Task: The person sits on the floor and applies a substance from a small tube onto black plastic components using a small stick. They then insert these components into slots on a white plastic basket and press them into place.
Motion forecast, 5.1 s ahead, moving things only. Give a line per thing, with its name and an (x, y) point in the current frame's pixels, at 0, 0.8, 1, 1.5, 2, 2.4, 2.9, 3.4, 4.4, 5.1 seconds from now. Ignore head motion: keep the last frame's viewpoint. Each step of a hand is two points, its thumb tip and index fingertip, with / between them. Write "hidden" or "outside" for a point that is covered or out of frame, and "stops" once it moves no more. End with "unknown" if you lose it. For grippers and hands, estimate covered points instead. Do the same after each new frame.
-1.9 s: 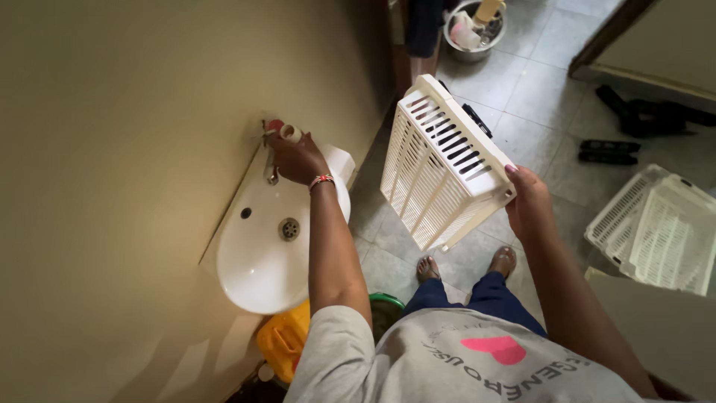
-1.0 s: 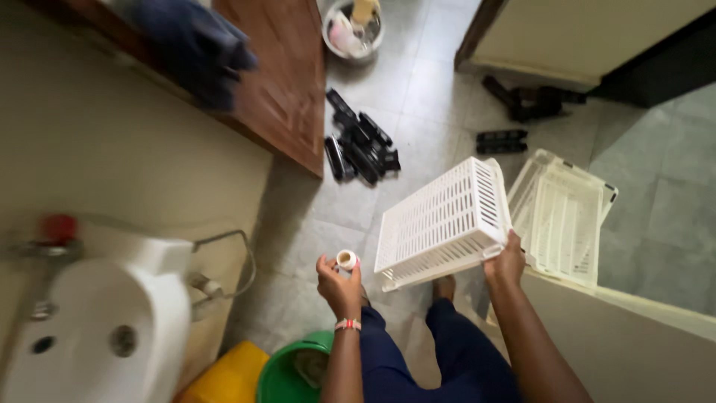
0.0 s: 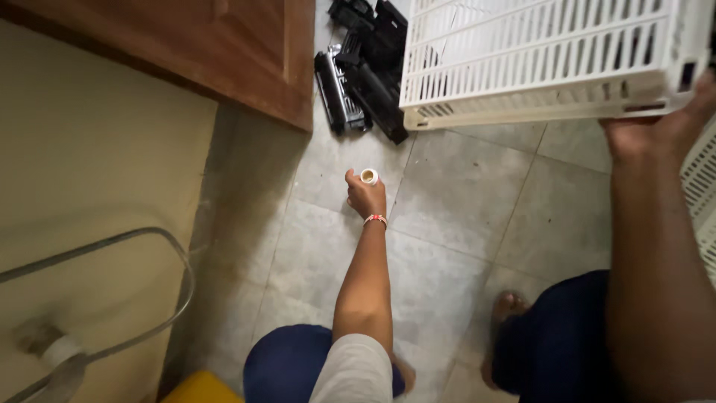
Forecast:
white slotted plastic basket: (548, 56) (582, 34) (592, 38) (615, 24) (613, 66) (610, 90) (552, 137) (715, 99) (694, 108) (635, 87)
black plastic corner bracket: hidden hidden (390, 70) (491, 86) (571, 132) (628, 164) (628, 183) (476, 141) (491, 137) (480, 132)
left hand: (378, 177)/(352, 170) (373, 71)/(368, 69) (388, 76)/(392, 73) (462, 127)/(444, 98) (511, 170)/(497, 135) (538, 199)/(561, 199) (541, 212)/(563, 213) (442, 169)/(435, 159) (455, 167)/(446, 155) (448, 164)/(438, 152)
right hand: (712, 81)/(673, 55) outside/(702, 49) outside/(710, 49) outside outside outside/(713, 85) (690, 105)/(649, 99) outside outside (618, 145)/(639, 121)

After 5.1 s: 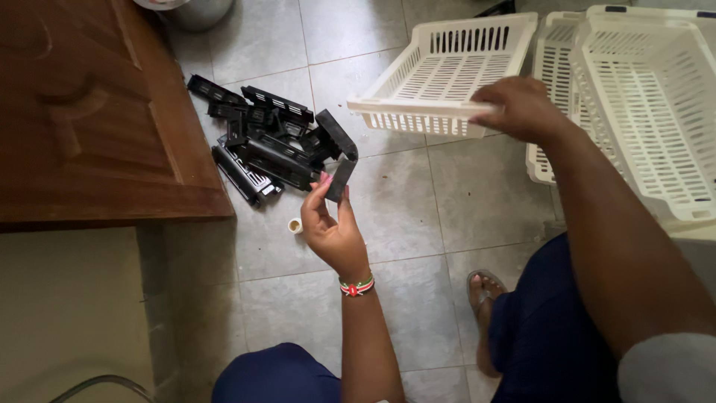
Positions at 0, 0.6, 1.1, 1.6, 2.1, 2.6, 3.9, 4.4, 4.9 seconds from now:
white slotted plastic basket: (450, 76) (465, 81) (452, 130) stops
small white jar with red label: (295, 226) (295, 226) (295, 226) (295, 226) (295, 226) (305, 238) (374, 195) (364, 193) (353, 199)
black plastic corner bracket: (342, 154) (339, 191) (318, 320) (297, 267) (284, 266) (307, 213) stops
left hand: (345, 190)/(328, 184) (340, 201)/(322, 193) (374, 234)/(365, 228) (379, 248)/(382, 243) (326, 244)/(295, 245) (329, 233)/(310, 231) (368, 204)/(365, 202) (359, 204)/(357, 201) (351, 212)/(352, 206)
right hand: (471, 120)/(476, 97) (496, 154)/(485, 146) (408, 192)/(411, 188) (414, 233)/(416, 229) (369, 213)/(371, 205) (342, 226)/(337, 232) (387, 184)/(369, 194) (384, 179)/(367, 189) (371, 178)/(353, 190)

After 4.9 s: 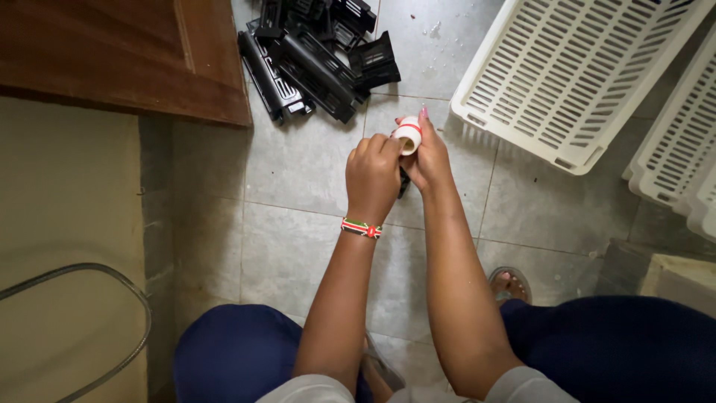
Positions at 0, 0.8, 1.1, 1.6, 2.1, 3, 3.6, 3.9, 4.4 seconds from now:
small white jar with red label: (407, 135) (401, 138) (407, 142) (415, 139) (408, 133) (398, 134) (398, 139) (401, 139) (378, 141)
small applicator stick: hidden hidden hidden hidden hidden hidden (392, 160) (392, 160) (356, 147)
left hand: (396, 151)/(400, 144) (396, 154)/(398, 151) (401, 161)/(404, 156) (401, 160)/(401, 160) (398, 156)/(398, 161) (394, 163)/(399, 163) (390, 166)/(395, 165) (387, 168)/(391, 169) (352, 160)/(353, 157)
right hand: (428, 110)/(400, 121) (417, 116)/(395, 129) (422, 116)/(398, 129) (434, 116)/(410, 124) (434, 113)/(408, 109) (422, 114)/(394, 111) (422, 121)/(397, 120) (425, 122)/(400, 123) (396, 128)/(372, 134)

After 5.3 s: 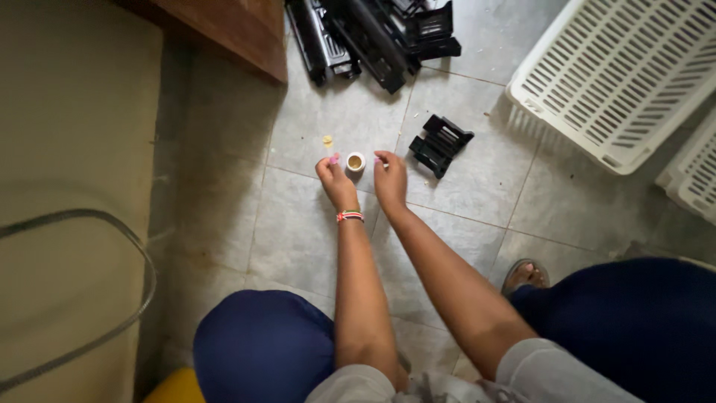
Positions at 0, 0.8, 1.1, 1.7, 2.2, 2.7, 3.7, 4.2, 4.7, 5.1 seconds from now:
black plastic corner bracket: (440, 146) (450, 27) (438, 33) (482, 36) (504, 36) (494, 30) (479, 13) (481, 20) (481, 13) (466, 10)
small applicator stick: (329, 149) (380, 25) (384, 17) (507, 28) (491, 31) (549, 67) (532, 86) (545, 97) (561, 129) (539, 119)
left hand: (332, 158)/(334, 159) (377, 59)/(383, 52) (386, 60)/(394, 47) (479, 79)/(495, 67) (439, 90)/(446, 63) (496, 97)/(500, 81) (494, 116)/(498, 99) (504, 126)/(512, 106) (518, 142)/(522, 132) (499, 132)/(505, 117)
right hand: (375, 160)/(378, 152) (530, 58)/(512, 60) (541, 59)/(526, 35) (576, 69)/(486, 44) (673, 99)/(526, 34) (642, 84)/(524, 34) (603, 73)/(527, 26) outside outside outside

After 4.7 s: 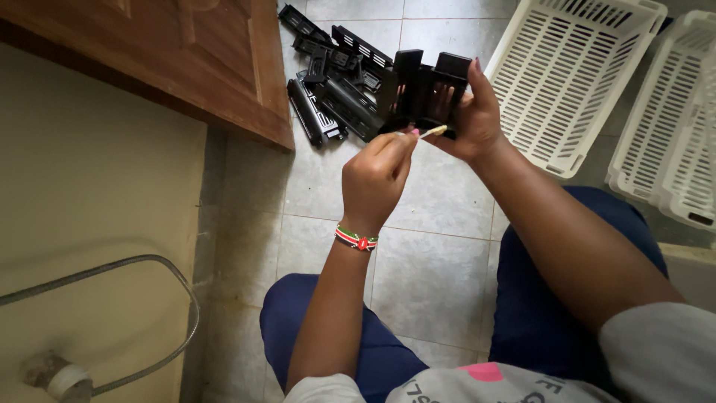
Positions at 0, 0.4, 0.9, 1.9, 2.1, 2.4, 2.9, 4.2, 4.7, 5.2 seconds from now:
black plastic corner bracket: (423, 94) (415, 95) (408, 106) (406, 114) (406, 114) (409, 114) (406, 115) (417, 106) (420, 109) (415, 113)
small applicator stick: (432, 132) (428, 132) (427, 140) (426, 150) (424, 149) (420, 145) (428, 150) (393, 134) (403, 144) (405, 149)
left hand: (413, 143)/(413, 137) (409, 142)/(410, 134) (407, 145)/(410, 139) (406, 152)/(407, 148) (402, 151)/(406, 145) (398, 149)/(400, 142) (407, 150)/(408, 144) (375, 139)/(376, 137) (385, 146)/(386, 144) (390, 153)/(387, 153)
right hand: (481, 59)/(414, 75) (466, 55)/(407, 81) (449, 64)/(402, 93) (436, 74)/(391, 102) (434, 75)/(389, 100) (439, 72)/(388, 97) (437, 74)/(384, 97) (434, 83)/(406, 95) (435, 84)/(406, 99) (426, 93)/(406, 106)

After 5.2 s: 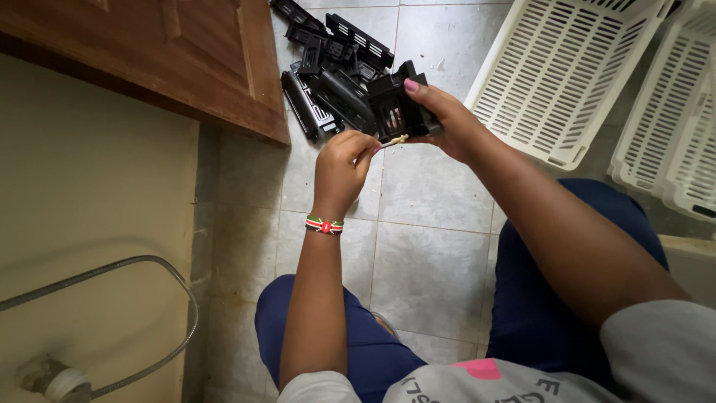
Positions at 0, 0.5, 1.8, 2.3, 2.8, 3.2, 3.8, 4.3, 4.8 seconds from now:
small applicator stick: (393, 142) (390, 143) (378, 127) (381, 127) (383, 131) (381, 135) (379, 129) (384, 127) (384, 125)
left hand: (377, 146)/(375, 146) (371, 145)/(371, 145) (361, 139)/(363, 132) (377, 142)/(376, 142) (377, 149)/(378, 146) (374, 149)/(375, 146) (373, 142)/(373, 137) (370, 142)/(374, 134) (375, 141)/(377, 133)
right hand: (413, 82)/(394, 96) (401, 95)/(393, 102) (415, 91)/(399, 66) (407, 89)/(400, 67) (400, 99)/(400, 70) (406, 90)/(403, 65) (405, 99)/(396, 72) stops

